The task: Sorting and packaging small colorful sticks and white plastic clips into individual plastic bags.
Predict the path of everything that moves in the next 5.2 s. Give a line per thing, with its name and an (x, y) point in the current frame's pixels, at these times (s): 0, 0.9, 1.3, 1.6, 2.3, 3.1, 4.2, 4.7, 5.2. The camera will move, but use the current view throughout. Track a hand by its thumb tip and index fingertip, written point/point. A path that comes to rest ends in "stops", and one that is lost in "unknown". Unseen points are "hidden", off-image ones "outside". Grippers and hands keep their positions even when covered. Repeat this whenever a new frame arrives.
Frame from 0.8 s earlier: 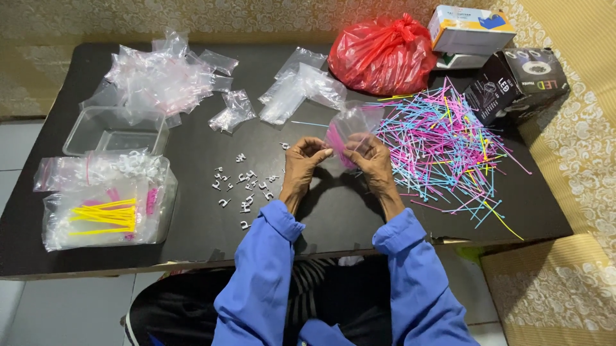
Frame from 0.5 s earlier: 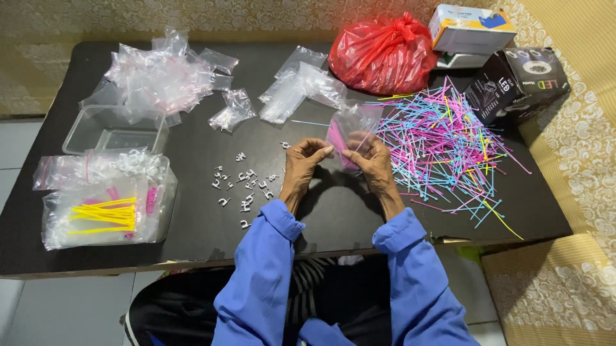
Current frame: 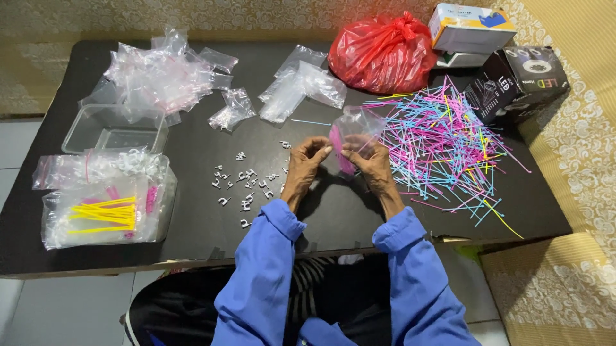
clear plastic bag of pink sticks: (350, 140) (346, 144) (348, 150) (348, 147) (349, 150) (346, 151) (334, 145) (315, 144) (289, 149)
left hand: (333, 148)/(331, 139) (339, 152)/(335, 143) (340, 154)/(334, 148) (337, 151)/(335, 142) (337, 152)/(334, 148) (338, 151)/(333, 146) (329, 142)/(324, 143) (301, 140)/(301, 143) (262, 148)/(262, 149)
right hand: (338, 152)/(345, 137) (346, 149)/(351, 142) (334, 154)/(342, 140) (346, 145)/(345, 141) (343, 152)/(343, 144) (348, 143)/(345, 148) (339, 153)/(339, 146) (328, 161)/(330, 148) (310, 155)/(314, 142)

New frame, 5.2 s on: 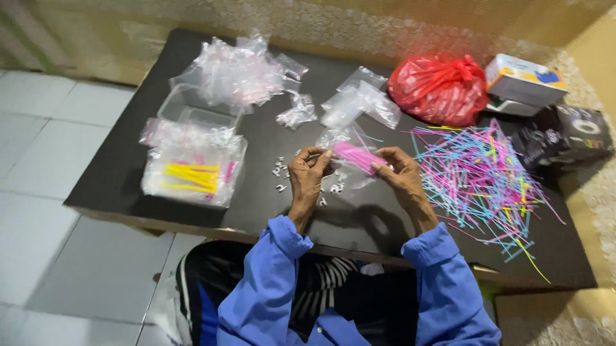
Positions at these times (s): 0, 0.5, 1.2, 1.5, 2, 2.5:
clear plastic bag of pink sticks: (353, 156) (259, 145) (195, 164) stops
left hand: (332, 150)/(329, 151) (227, 155)/(223, 160) (166, 178)/(157, 181) (165, 179)/(144, 178) (161, 173)/(118, 177) (278, 165)/(277, 152)
right hand: (371, 165)/(375, 154) (279, 144)/(286, 133) (219, 166)/(215, 157) (212, 178)/(210, 169) (230, 171)/(227, 155) (295, 144)/(292, 127)

